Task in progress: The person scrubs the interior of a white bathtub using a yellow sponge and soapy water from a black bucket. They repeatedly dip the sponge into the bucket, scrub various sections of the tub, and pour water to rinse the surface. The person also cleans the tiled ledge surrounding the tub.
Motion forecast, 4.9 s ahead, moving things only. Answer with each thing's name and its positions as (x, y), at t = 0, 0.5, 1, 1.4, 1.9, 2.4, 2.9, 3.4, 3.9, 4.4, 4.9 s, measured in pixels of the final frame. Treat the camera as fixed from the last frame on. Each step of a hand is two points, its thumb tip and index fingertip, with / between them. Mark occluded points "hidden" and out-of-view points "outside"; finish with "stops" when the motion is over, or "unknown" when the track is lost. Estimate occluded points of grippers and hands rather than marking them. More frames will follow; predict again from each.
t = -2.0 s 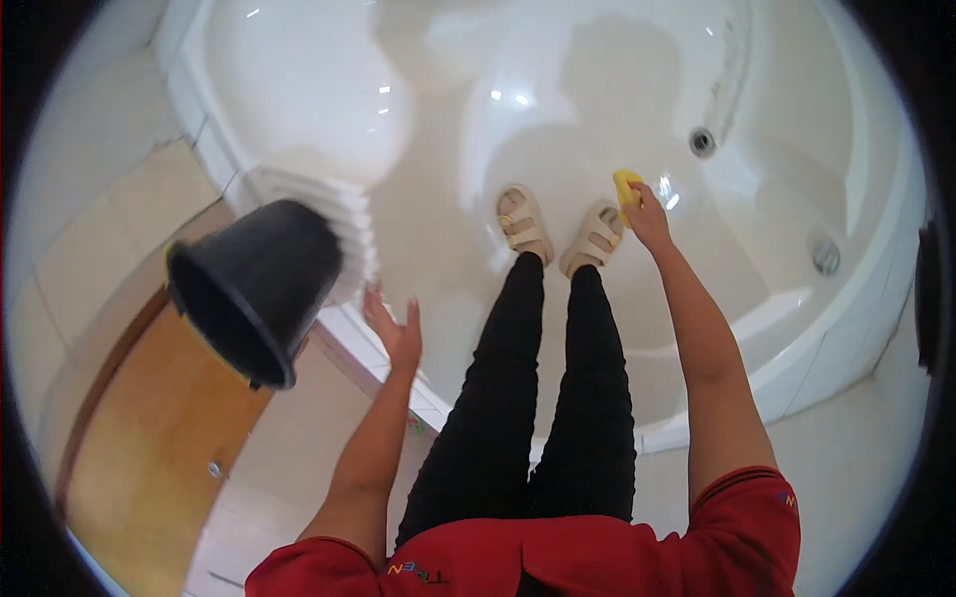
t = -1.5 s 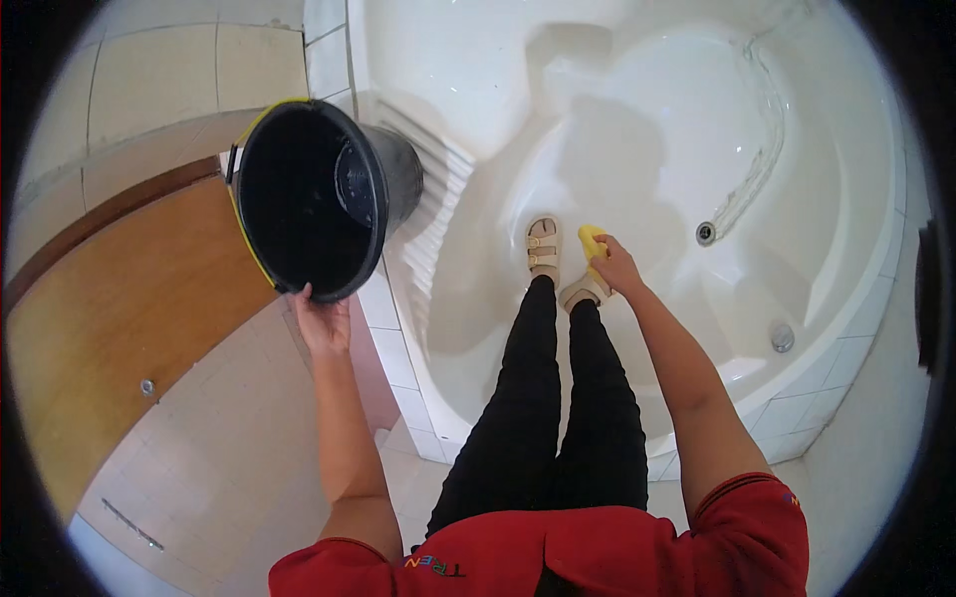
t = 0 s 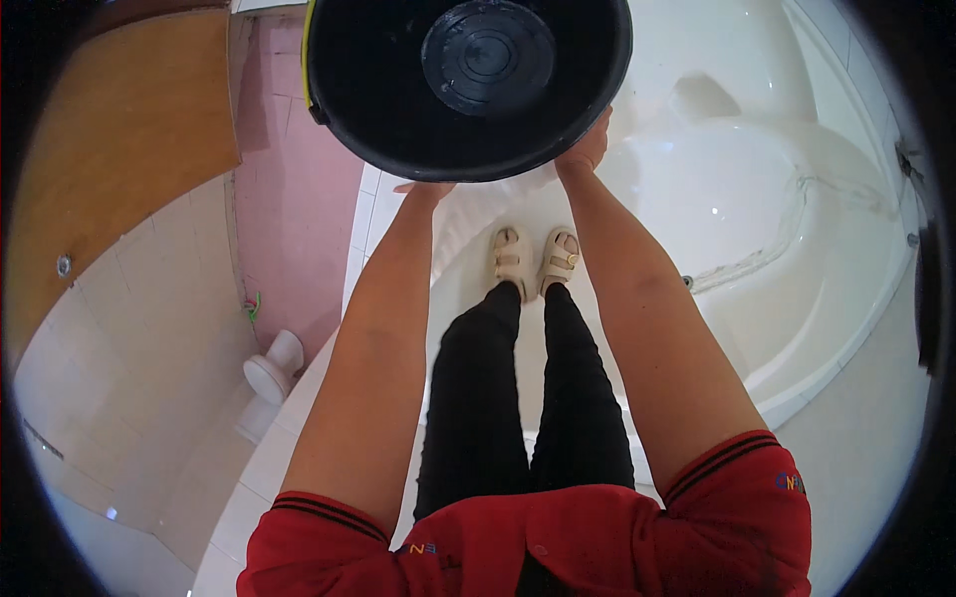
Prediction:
yellow sponge: hidden hidden hidden hidden (567, 79) (531, 150) (519, 176) (507, 200) (496, 223) (456, 261) (422, 338)
left hand: (468, 149)/(433, 132) (471, 147)/(437, 129) (469, 154)/(439, 136) (460, 163)/(424, 143) (448, 172)/(418, 140) (470, 171)/(441, 137) (468, 175)/(440, 136) (474, 164)/(435, 126) (455, 193)/(468, 144) (464, 186)/(482, 143) (465, 177)/(479, 137)
right hand: (565, 104)/(584, 92) (568, 116)/(585, 105) (567, 112)/(598, 108) (556, 112)/(577, 94) (550, 107)/(568, 82) (495, 161)/(514, 144) (506, 156)/(537, 149) (508, 156)/(532, 144) (469, 230)/(487, 225) (427, 276)/(447, 273) (402, 338)/(419, 340)

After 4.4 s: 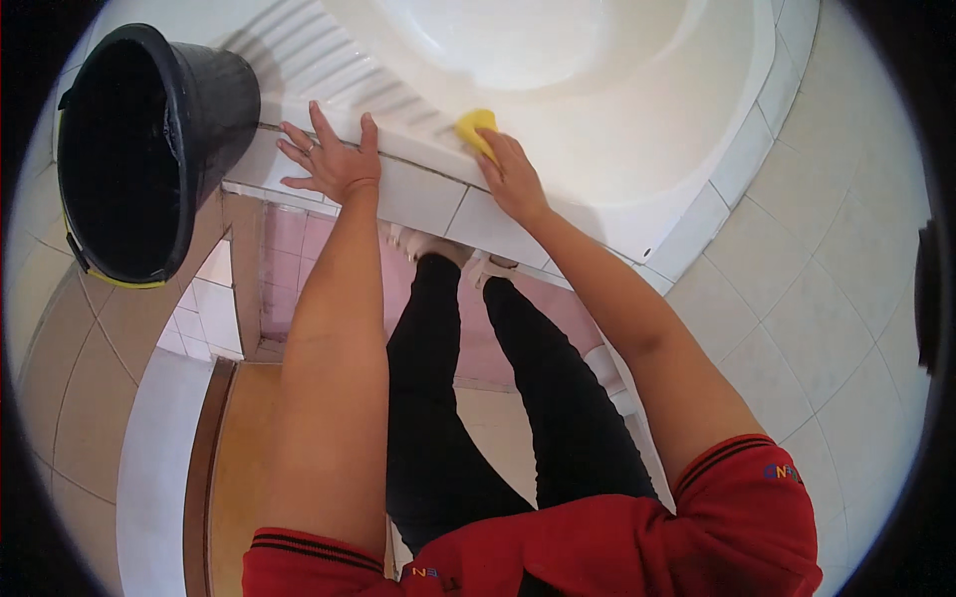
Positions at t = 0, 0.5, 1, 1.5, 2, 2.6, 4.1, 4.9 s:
yellow sponge: (476, 130) (587, 194) (594, 181) (550, 204) (658, 260) (681, 212) (558, 107) (528, 99)
left hand: (370, 117)/(313, 103) (354, 116)/(305, 107) (354, 106)/(312, 90) (355, 104)/(312, 89) unknown
right hand: (493, 167)/(492, 142) (583, 220)/(588, 197) (587, 206)/(595, 187) (554, 230)/(556, 215) (637, 253)/(651, 252) (660, 214)/(675, 208) (559, 122)/(558, 110) (558, 107)/(553, 101)

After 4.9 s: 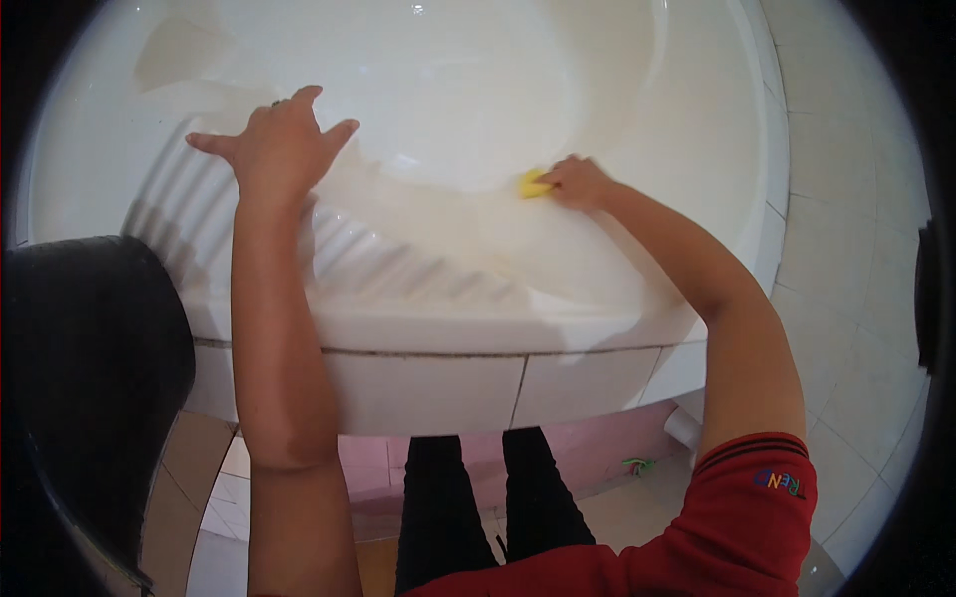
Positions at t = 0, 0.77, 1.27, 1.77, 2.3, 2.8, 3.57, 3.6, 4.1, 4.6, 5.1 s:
yellow sponge: (533, 185) (400, 144) (429, 81) (472, 143) (476, 193) (501, 240) (414, 248) (364, 250) (268, 251) (230, 252) (232, 166)
left hand: (348, 122)/(310, 90) (358, 127)/(319, 108) (355, 130)/(314, 112) (352, 129)/(314, 110) (350, 125)/(305, 102) (332, 108)/(288, 85) (310, 306)/(255, 295) (312, 305)/(258, 292) (327, 310)/(273, 294) (341, 316)/(278, 297) (331, 319)/(268, 305)
right hand: (571, 183)/(561, 177) (436, 149)/(418, 138) (435, 108)/(427, 94) (488, 157)/(485, 139) (504, 195)/(490, 188) (538, 262)/(512, 236) (457, 293)/(453, 260) (406, 294)/(396, 256) (303, 287)/(285, 256) (256, 271)/(243, 251) (255, 180)/(249, 167)

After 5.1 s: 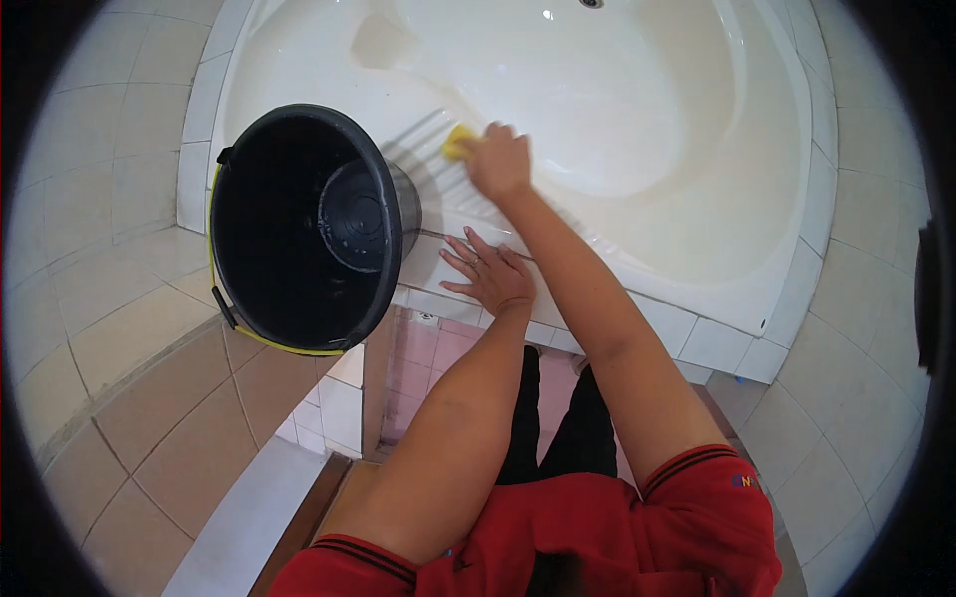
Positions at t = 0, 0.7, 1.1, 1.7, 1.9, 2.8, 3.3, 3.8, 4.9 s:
black bucket with yellow handle: (311, 228) (311, 228) (311, 228) (311, 228) (311, 228) (416, 215) (678, 284) (729, 332) (797, 427)
yellow sponge: (459, 143) (554, 276) (653, 291) (717, 303) (774, 318) (788, 312) (762, 335) (772, 340) hidden
green soap bottle with blue cap: (733, 373) (733, 373) (733, 373) (733, 373) (733, 373) (733, 373) (733, 373) (733, 373) (712, 457)
left hand: (501, 248)/(464, 230) (492, 246)/(455, 228) (483, 239)/(448, 223) (439, 276)/(400, 246) (315, 329)/(319, 303) (340, 298)/(353, 288) (582, 335)/(574, 309) (630, 365)/(627, 335) (645, 458)/(662, 415)
right hand: (475, 156)/(468, 147) (578, 294)/(574, 274) (641, 317)/(651, 296) (715, 319)/(728, 302) (754, 315)/(773, 310) (773, 315)/(786, 311) (746, 348)/(755, 333) (757, 352)/(772, 346) (710, 463)/(721, 457)

